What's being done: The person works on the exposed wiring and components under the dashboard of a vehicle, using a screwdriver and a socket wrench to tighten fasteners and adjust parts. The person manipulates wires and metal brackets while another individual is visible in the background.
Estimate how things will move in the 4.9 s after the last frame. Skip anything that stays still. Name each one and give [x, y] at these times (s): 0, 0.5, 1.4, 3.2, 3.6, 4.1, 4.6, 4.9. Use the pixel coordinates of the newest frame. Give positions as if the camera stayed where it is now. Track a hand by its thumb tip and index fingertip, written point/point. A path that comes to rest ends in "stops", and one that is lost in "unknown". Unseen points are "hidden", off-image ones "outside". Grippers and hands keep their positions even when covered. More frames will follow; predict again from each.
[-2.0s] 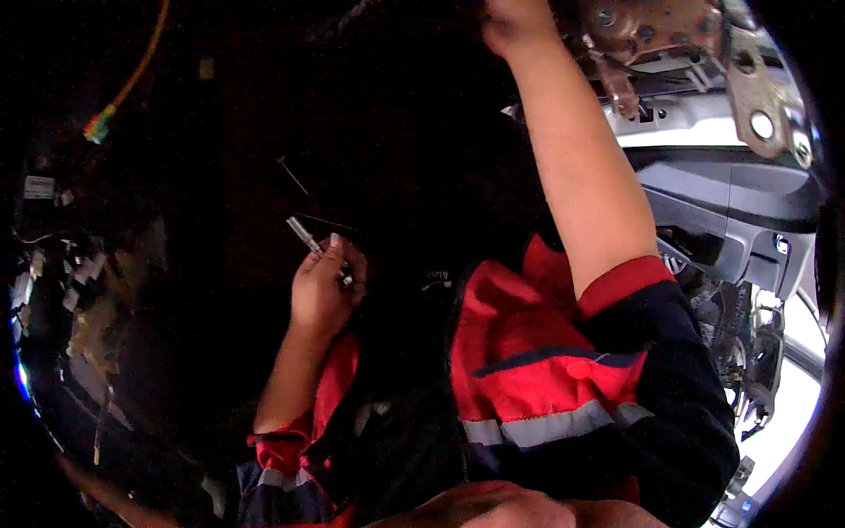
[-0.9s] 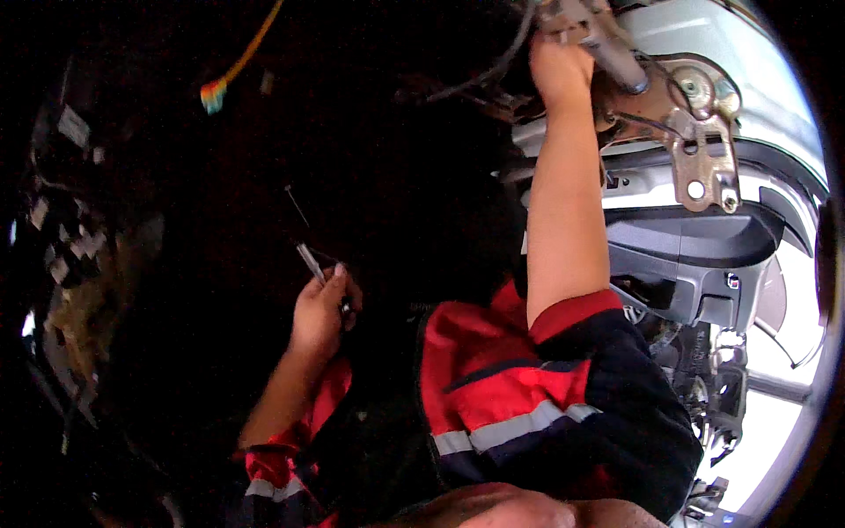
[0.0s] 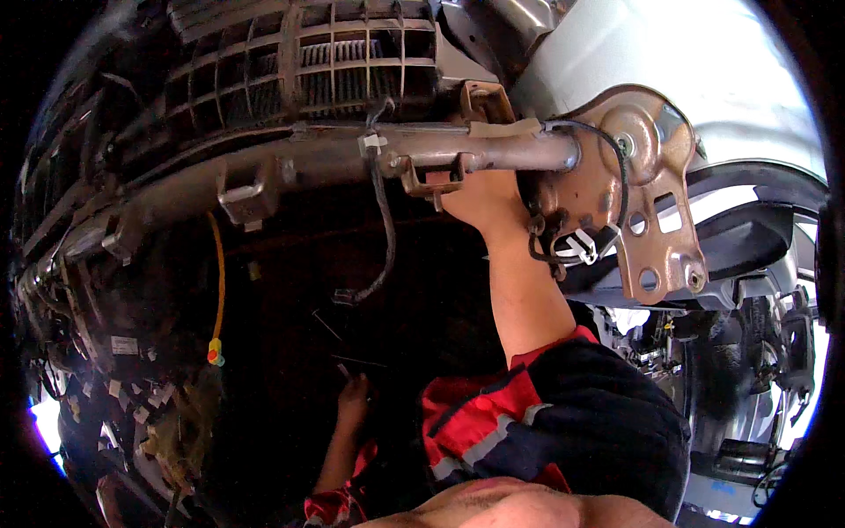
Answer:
chrome socket wrench: [346, 375] [350, 373] [365, 389] [385, 402] stops
left hand: [364, 374]/[372, 388] [369, 379]/[372, 387] [364, 398]/[358, 397] [385, 408]/[379, 407] stops
right hand: [433, 167]/[440, 138] [419, 163]/[428, 148] [437, 226]/[443, 184] [458, 183]/[454, 141] [448, 193]/[455, 179] [439, 207]/[444, 172] stops

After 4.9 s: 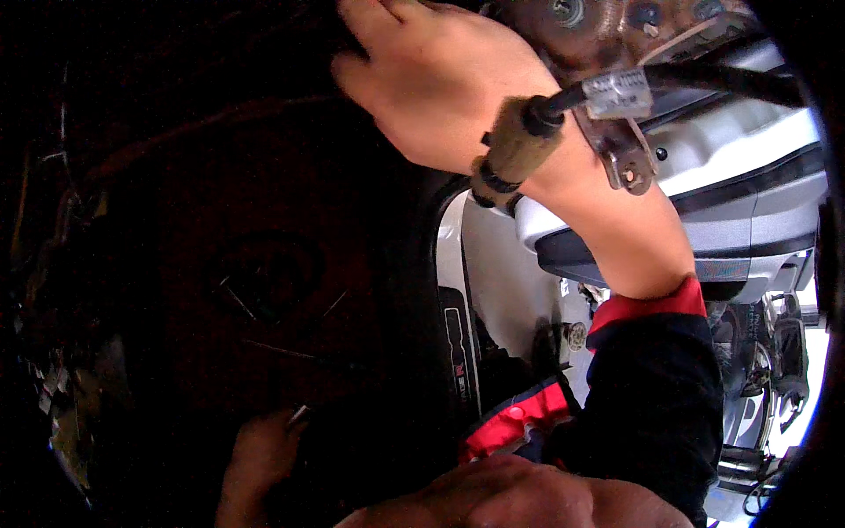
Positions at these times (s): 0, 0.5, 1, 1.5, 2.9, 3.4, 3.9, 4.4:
chrome socket wrench: [297, 416] [245, 363] [281, 357] [267, 347] [236, 342] stops
green-handled screwdriver: hidden hidden hidden hidden hidden [341, 288] [395, 146] [416, 183]
left hand: [301, 425]/[294, 422] [277, 372]/[285, 377] [302, 362]/[298, 356] [289, 353]/[286, 350] [280, 347]/[259, 333] [284, 362]/[266, 349] [281, 372]/[260, 356] [285, 378]/[261, 366]
right hand: [362, 55]/outside [349, 136]/[357, 80] [311, 324]/[294, 329] [307, 331]/[292, 341] [280, 304]/[293, 283] [380, 339]/[375, 316] [395, 246]/[384, 191] [409, 262]/[408, 206]

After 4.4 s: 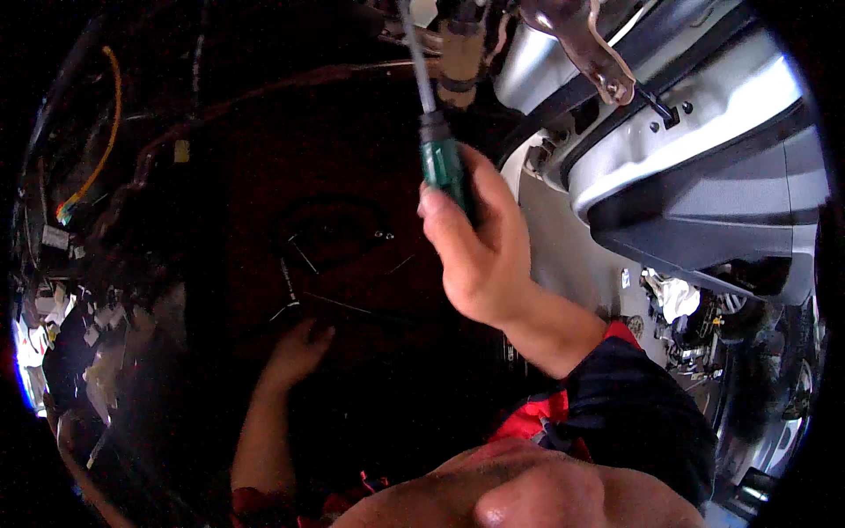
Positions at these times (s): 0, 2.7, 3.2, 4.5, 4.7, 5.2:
green-handled screwdriver: [433, 125] [439, 4] outside [379, 13] [437, 78] [533, 157]
left hand: [331, 331]/[311, 320] [325, 329]/[305, 317] [324, 331]/[303, 318] [311, 328]/[292, 311] [296, 327]/[276, 315] [303, 311]/[282, 292]
right hand: [427, 190]/[431, 147] [447, 13]/[438, 16] [422, 18]/[417, 9] [353, 78]/[359, 44] [422, 129]/[443, 68] [539, 212]/[543, 154]

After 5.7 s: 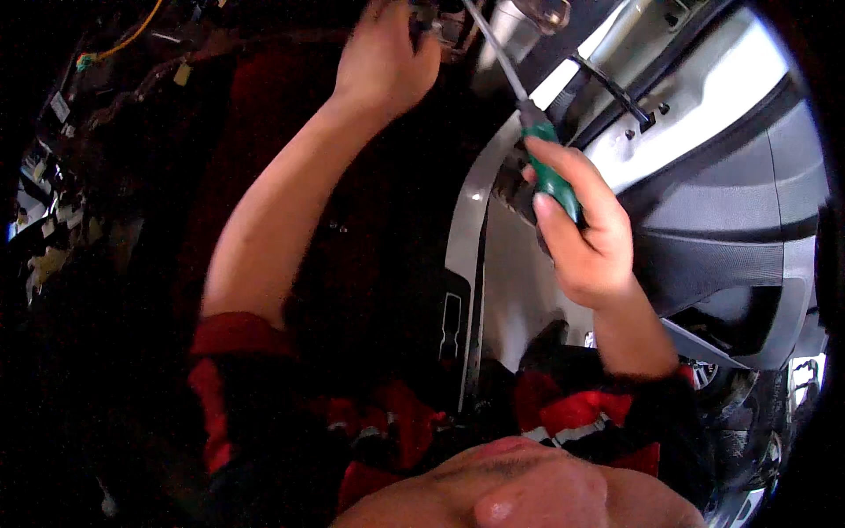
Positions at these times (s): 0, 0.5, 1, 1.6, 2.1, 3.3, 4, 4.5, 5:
green-handled screwdriver: [528, 112] [509, 63] [468, 48] hidden hidden hidden hidden hidden hidden
left hand: [427, 46]/[420, 25] [442, 1]/outside outside outside outside outside [285, 9]/outside [289, 4]/outside [364, 11]/outside
right hand: [541, 198]/[533, 146] [531, 151]/[529, 81] [475, 79]/[477, 33] [413, 15]/[409, 8] [424, 11]/outside outside [349, 13]/[361, 12] [335, 24]/[345, 4] outside

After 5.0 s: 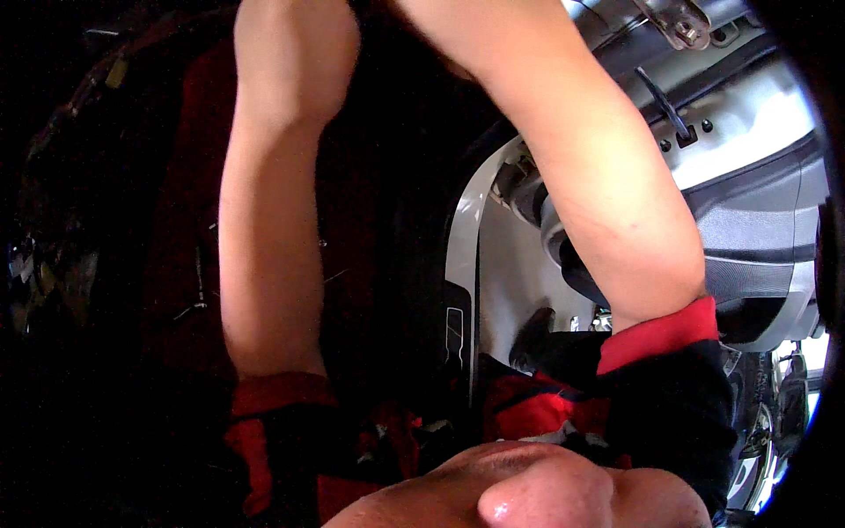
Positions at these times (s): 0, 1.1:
right hand: outside [723, 157]/[705, 85]

